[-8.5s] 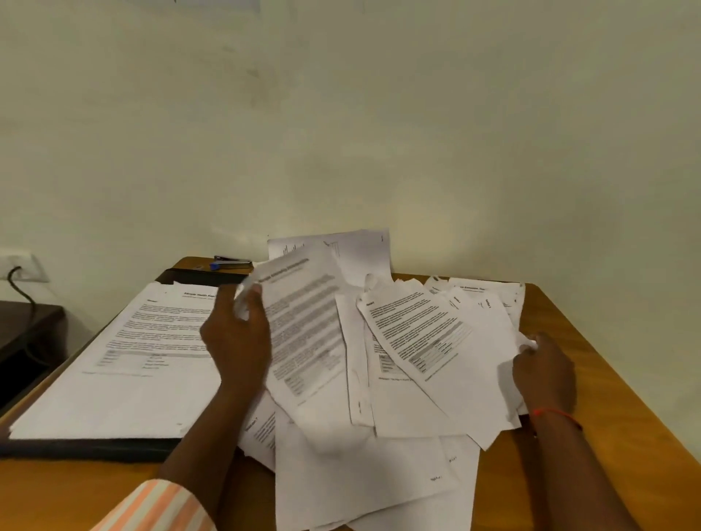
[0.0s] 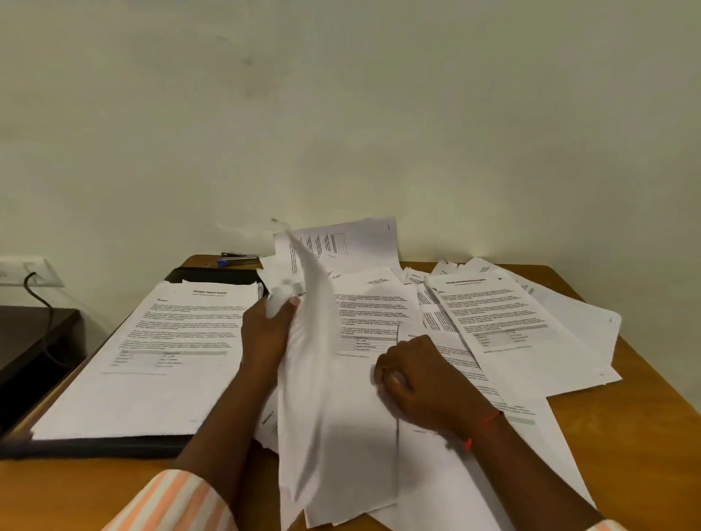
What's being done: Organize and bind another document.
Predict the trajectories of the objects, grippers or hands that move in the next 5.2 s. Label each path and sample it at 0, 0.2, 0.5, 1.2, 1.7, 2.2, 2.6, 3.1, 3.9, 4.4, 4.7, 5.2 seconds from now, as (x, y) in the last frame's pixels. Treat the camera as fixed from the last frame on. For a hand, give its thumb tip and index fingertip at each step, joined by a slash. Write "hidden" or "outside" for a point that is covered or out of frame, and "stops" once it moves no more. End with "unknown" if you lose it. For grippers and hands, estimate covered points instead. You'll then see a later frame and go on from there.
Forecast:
stack of printed pages with torn corner: (307, 372) (369, 397) (379, 405) (416, 334) (406, 335) (410, 324) (389, 342) (355, 268) (320, 278) (300, 278) stops
printed sheet with title: hidden hidden hidden hidden hidden hidden hidden (374, 382) (374, 382) (374, 382) (369, 351) (371, 343)
left hand: (294, 306)/(292, 311) (305, 306)/(307, 310) (305, 308)/(303, 312) (313, 319)/(307, 304) (301, 305)/(305, 300) (292, 299)/(291, 288) (318, 303)/(338, 300) (304, 280)/(294, 264) (299, 300)/(280, 284) (290, 304)/(272, 290) stops
right hand: (388, 371)/(388, 385) (418, 308)/(401, 340) (406, 369)/(414, 355) (463, 332)/(461, 312) (454, 327)/(455, 307) (457, 324)/(456, 304) (433, 328)/(434, 316) (418, 312)/(429, 290) (454, 331)/(476, 331) (352, 396)/(382, 354) (366, 371)/(369, 350) (357, 366)/(383, 354)

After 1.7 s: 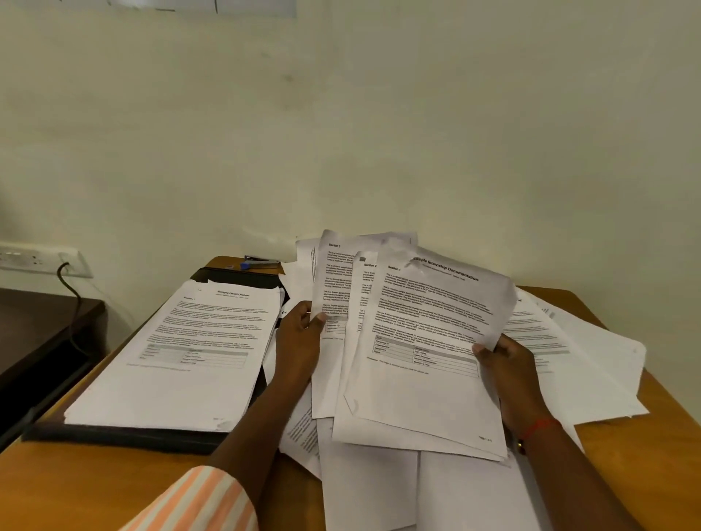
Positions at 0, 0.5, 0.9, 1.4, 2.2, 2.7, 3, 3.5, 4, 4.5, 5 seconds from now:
stack of printed pages with torn corner: (425, 350) (429, 339) (408, 356) (381, 280) (342, 287) (322, 286) (321, 285) (320, 282) (313, 274) (298, 277) (285, 272)
printed sheet with title: hidden hidden hidden (405, 394) (405, 394) (405, 394) (398, 363) (398, 355) (366, 396) (365, 403) (359, 403)
left hand: (322, 313)/(326, 308) (314, 305)/(314, 295) (340, 311)/(359, 310) (331, 288)/(322, 272) (321, 307)/(304, 291) (311, 311)/(294, 296) (310, 309)/(293, 295) (310, 310)/(292, 294) (306, 303)/(292, 287) (297, 303)/(287, 293) (293, 305)/(291, 298)
right hand: (473, 346)/(475, 325) (476, 343)/(476, 322) (452, 345)/(454, 333) (441, 328)/(453, 306) (473, 350)/(495, 351) (368, 407)/(399, 367) (382, 383)/(386, 362) (374, 377)/(400, 367) (364, 450)/(363, 432) (369, 432)/(373, 406) (370, 441)/(372, 407)

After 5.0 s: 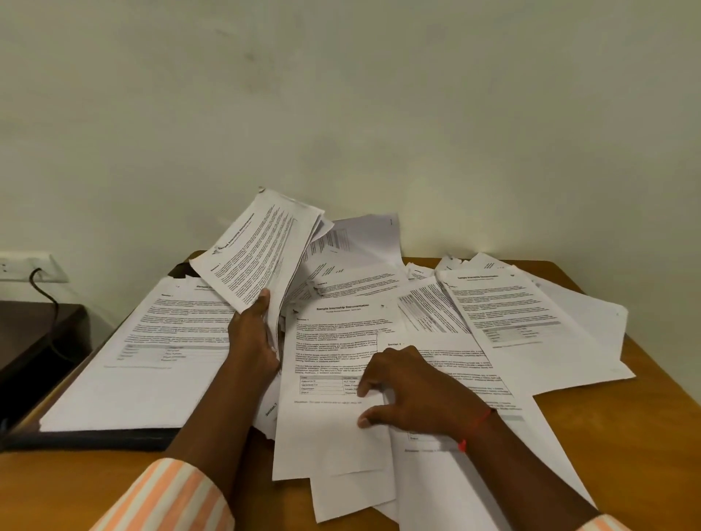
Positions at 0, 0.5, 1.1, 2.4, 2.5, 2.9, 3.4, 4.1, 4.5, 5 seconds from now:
stack of printed pages with torn corner: (263, 261) (310, 259) (342, 295) (334, 255) (336, 254) (368, 219) (355, 276) (410, 328) (423, 323) (451, 309)
printed sheet with title: (332, 385) (301, 411) (301, 411) (301, 411) (301, 411) (301, 411) (301, 411) (320, 372) (350, 407) (356, 407)
printed sheet with table: (429, 309) (429, 309) (427, 292) (380, 351) (383, 353) (406, 319) (486, 323) (498, 310) stops
left hand: (273, 294)/(271, 288) (301, 293)/(292, 275) (317, 311)/(309, 296) (323, 304)/(318, 294) (324, 305)/(318, 293) (357, 311)/(354, 300) (321, 290)/(309, 272) (322, 315)/(287, 306) (360, 325)/(347, 315) (403, 352)/(418, 319)
right hand: (356, 422)/(358, 389) (386, 336)/(388, 322) (422, 300)/(422, 292) (410, 315)/(441, 291) (415, 315)/(443, 297) (452, 304)/(447, 296) (528, 327)/(541, 316) (441, 327)/(437, 311) (448, 319)/(447, 307) (456, 316)/(454, 303)

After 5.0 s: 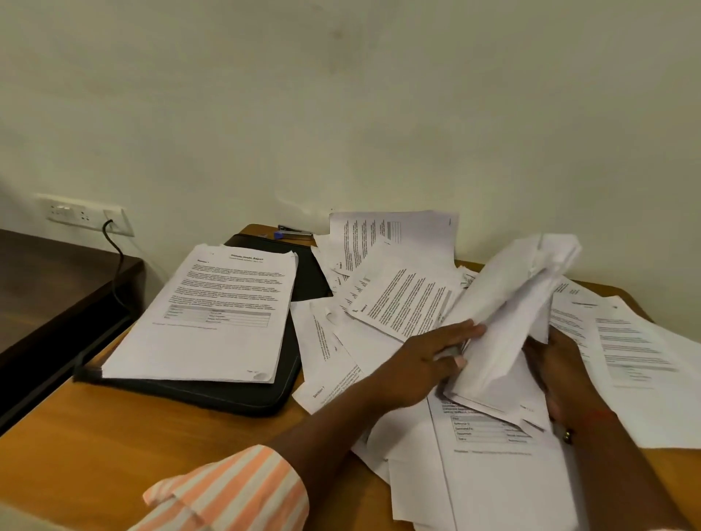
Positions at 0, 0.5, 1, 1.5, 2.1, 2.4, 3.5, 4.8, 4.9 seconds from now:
stack of printed pages with torn corner: (509, 323) (478, 330) (479, 327) (476, 324) (477, 324) (486, 321) (634, 290) (481, 317) (484, 320)
small bunch of printed sheets: (386, 239) (386, 239) (386, 239) (413, 239) (451, 186) (437, 142) (497, 396) (456, 430) (453, 432)
left hand: (456, 359)/(477, 328) (400, 311)/(362, 299) (371, 288)/(362, 283) (356, 279)/(331, 266) (320, 225)/(328, 206) (312, 106)/(317, 80) (367, 258)/(375, 247) (393, 332)/(368, 312) (387, 319)/(373, 310)
right hand: (514, 331)/(514, 317) (514, 331)/(514, 314) (515, 331)/(514, 316) (512, 329)/(512, 314) (517, 329)/(517, 314) (524, 326)/(525, 310) (619, 324)/(579, 309) (525, 324)/(525, 305) (520, 326)/(519, 308)

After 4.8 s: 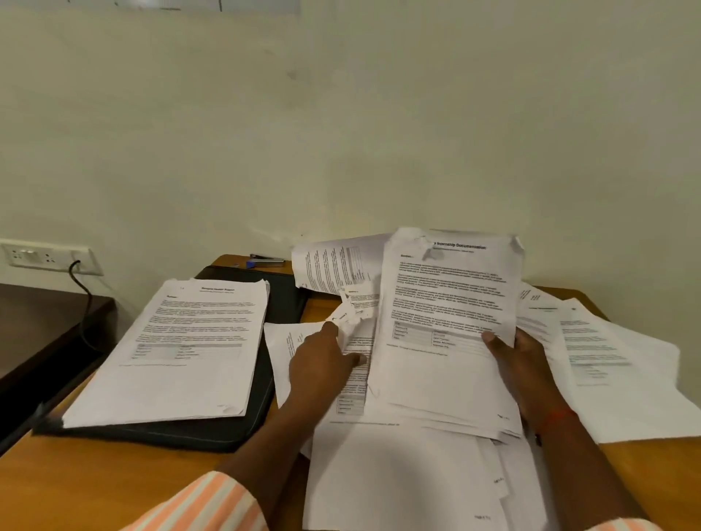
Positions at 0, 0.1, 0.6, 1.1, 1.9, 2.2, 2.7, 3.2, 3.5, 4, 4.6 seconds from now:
stack of printed pages with torn corner: (447, 328) (449, 332) (428, 349) (430, 338) (435, 350) (435, 350) (430, 355) (443, 348) (421, 376) (429, 298) (439, 301)
small bunch of printed sheets: (378, 443) (376, 447) (340, 394) (344, 400) (343, 387) (343, 389) (344, 391) (348, 384) hidden hidden hidden
left hand: (365, 351)/(339, 333) (358, 338)/(344, 331) (330, 303)/(338, 299) (346, 312)/(352, 308) (348, 316)/(340, 313) (350, 317)/(344, 314) (354, 318)/(344, 313) (328, 309)/(320, 294) (365, 323)/(350, 302) (358, 259)/(345, 236) (374, 302)/(366, 285)
right hand: (486, 332)/(485, 314) (482, 335)/(480, 317) (462, 344)/(456, 325) (465, 340)/(460, 318) (469, 344)/(466, 319) (465, 332)/(467, 320) (463, 345)/(466, 323) (478, 337)/(478, 312) (447, 346)/(448, 328) (466, 304)/(473, 278) (459, 335)/(472, 312)

